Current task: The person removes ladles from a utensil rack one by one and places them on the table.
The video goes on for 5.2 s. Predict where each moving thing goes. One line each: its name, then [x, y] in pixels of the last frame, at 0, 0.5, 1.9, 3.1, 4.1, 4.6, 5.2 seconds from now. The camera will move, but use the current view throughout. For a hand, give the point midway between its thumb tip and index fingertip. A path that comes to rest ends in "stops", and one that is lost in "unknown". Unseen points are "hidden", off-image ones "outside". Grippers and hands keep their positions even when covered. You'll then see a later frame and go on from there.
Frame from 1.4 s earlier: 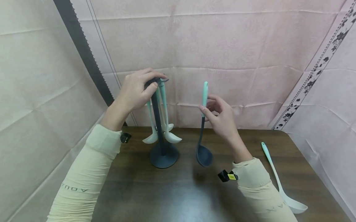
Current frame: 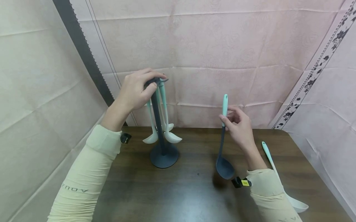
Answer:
dark ladle with mint handle: [222, 138] [226, 141] [248, 159] [257, 170] [261, 177] stops
right hand: [221, 112] [224, 115] [248, 132] [252, 143] [257, 154] [257, 155] [254, 154]

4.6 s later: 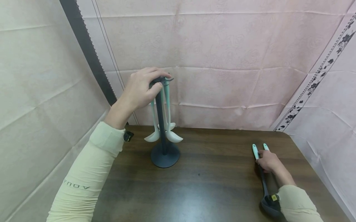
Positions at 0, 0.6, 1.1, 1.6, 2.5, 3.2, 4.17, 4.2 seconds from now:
left hand: [163, 80] [163, 79] [167, 75] [167, 77] [159, 74] [159, 77] [164, 70] [163, 71]
right hand: [258, 157] [255, 156] [252, 148] [239, 136] [216, 123] [182, 111] [166, 99] [166, 99]

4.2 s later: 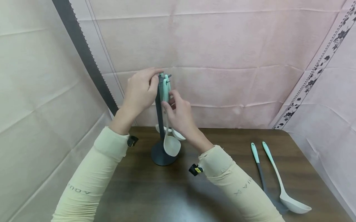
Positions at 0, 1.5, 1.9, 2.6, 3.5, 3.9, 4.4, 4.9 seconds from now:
white ladle with mint handle: [166, 119] [173, 120] [175, 122] [179, 123] [184, 129] [185, 130] [189, 131] [195, 134]
right hand: [163, 99] [168, 103] [169, 103] [173, 102] [176, 109] [179, 109] [183, 110] [189, 113]

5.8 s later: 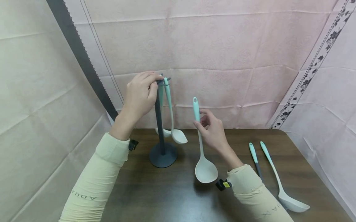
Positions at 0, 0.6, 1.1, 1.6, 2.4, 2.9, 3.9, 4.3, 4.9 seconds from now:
white ladle with mint handle: [200, 140] [208, 145] [216, 150] [225, 154] [236, 164] [237, 172] [239, 178] stops
right hand: [194, 117] [203, 122] [211, 126] [221, 130] [230, 139] [231, 149] stops

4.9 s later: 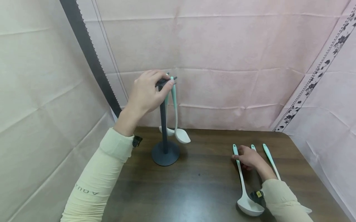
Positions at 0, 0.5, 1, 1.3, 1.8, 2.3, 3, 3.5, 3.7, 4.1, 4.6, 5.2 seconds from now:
white ladle with mint handle: [242, 179] [239, 155] stops
white ladle with mint handle: [176, 112] [176, 112] [176, 112] [176, 112] [176, 112] [176, 112] [176, 112] [176, 112] [176, 112] [170, 125] [172, 126] [182, 126]
left hand: [170, 80] [167, 80] [163, 80] [163, 80] [162, 81] [160, 80] [159, 77] [160, 79] [161, 77] [159, 73] [168, 76] [167, 77]
right hand: [235, 152] [226, 136] [218, 122] [216, 118] [210, 119] [197, 125] [186, 119] [177, 107] [172, 104] [163, 107] [164, 110] [169, 111]

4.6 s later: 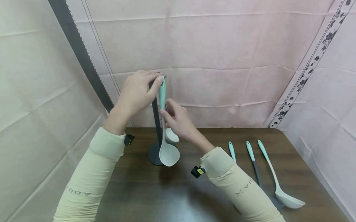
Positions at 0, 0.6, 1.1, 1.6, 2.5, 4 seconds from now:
white ladle with mint handle: [163, 124] [172, 124] [174, 126] [176, 127] [176, 129] [187, 132]
right hand: [158, 109] [163, 111] [165, 112] [167, 112] [171, 113] [184, 117]

